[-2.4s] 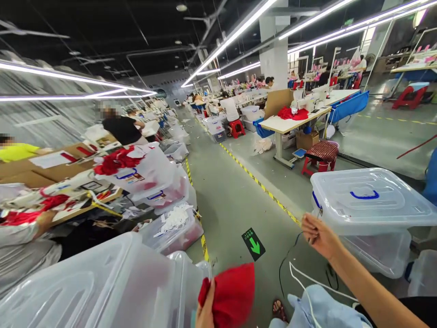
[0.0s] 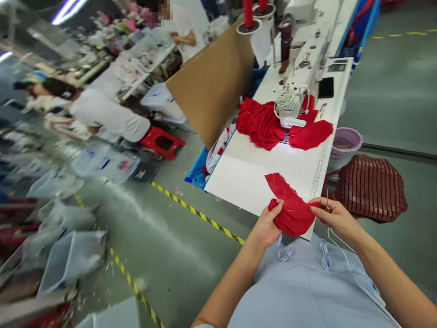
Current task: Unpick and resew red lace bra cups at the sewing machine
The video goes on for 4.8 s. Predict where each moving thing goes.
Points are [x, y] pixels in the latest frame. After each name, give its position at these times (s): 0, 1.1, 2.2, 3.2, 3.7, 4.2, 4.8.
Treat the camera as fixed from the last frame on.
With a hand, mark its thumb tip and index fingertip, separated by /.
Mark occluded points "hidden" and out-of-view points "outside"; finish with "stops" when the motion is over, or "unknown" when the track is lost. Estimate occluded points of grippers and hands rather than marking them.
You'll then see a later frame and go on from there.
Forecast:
red fabric bra cup: [294, 217] [293, 202] [290, 202] [299, 201] [285, 210] [284, 206] [289, 197]
wooden-handled awl with black cord: [326, 206] hidden [311, 202] [318, 193] [390, 213] [350, 211] [320, 209]
left hand: [282, 202]/[281, 204] [308, 190]/[304, 196] [307, 185]/[303, 192] [311, 205]/[312, 199] [291, 207]/[293, 214] [299, 204]/[297, 208] [297, 194]/[288, 190]
right hand: [308, 207]/[306, 210] [323, 202]/[314, 190] [313, 204]/[305, 190] [320, 192]/[317, 197] [422, 200]/[391, 196] unknown

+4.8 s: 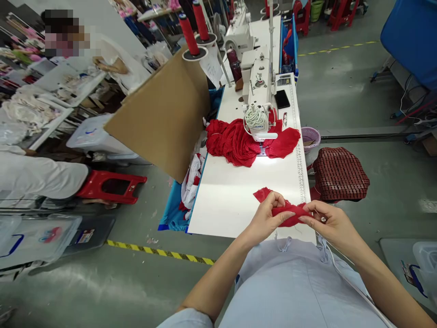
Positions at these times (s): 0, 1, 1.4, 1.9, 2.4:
red fabric bra cup: [290, 215] [269, 218] [282, 215] [287, 212] [286, 213]
wooden-handled awl with black cord: [321, 218] hidden hidden [324, 203] [333, 200]
left hand: [296, 211]/[285, 207] [283, 212]/[278, 216] [276, 203]/[272, 210] [269, 211]/[280, 208] [275, 198]/[281, 201]
right hand: [298, 214]/[300, 217] [401, 194]/[402, 197] [301, 211]/[294, 194] [297, 205]/[296, 199] [307, 194]/[306, 188]

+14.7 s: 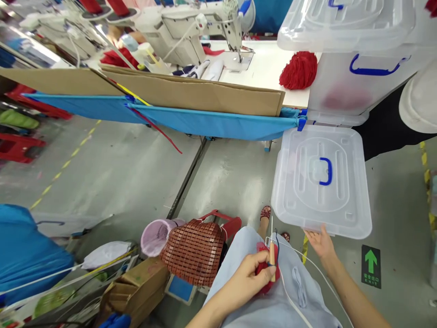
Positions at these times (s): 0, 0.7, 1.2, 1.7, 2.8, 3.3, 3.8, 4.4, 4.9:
red fabric bra cup: [265, 270] [294, 319] outside outside outside outside hidden outside outside
wooden-handled awl with black cord: [272, 253] [298, 294] outside outside hidden outside hidden outside outside
clear plastic bin lid with blue handle: [321, 179] [280, 299] outside stops
left hand: [281, 269]/[271, 280] [311, 314]/[297, 321] outside outside outside outside unknown

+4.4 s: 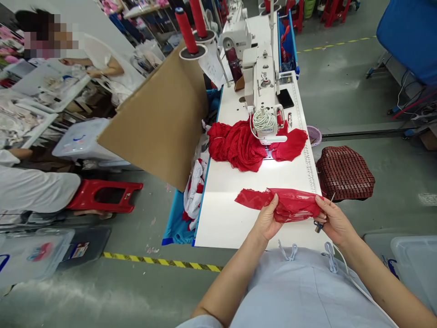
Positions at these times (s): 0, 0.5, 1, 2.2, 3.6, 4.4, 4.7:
red fabric bra cup: [296, 205] [295, 211] [289, 221] [282, 218] stops
wooden-handled awl with black cord: [326, 211] [326, 217] [310, 209] [311, 201] [296, 209] stops
left hand: [279, 192]/[284, 193] [279, 200]/[281, 199] [288, 204]/[289, 209] [288, 199]/[287, 203] stops
right hand: [314, 197]/[316, 204] [309, 204]/[313, 210] [298, 196]/[296, 203] [310, 193]/[306, 195] [296, 206]/[288, 200] [304, 209]/[285, 199] [297, 208]/[287, 200]

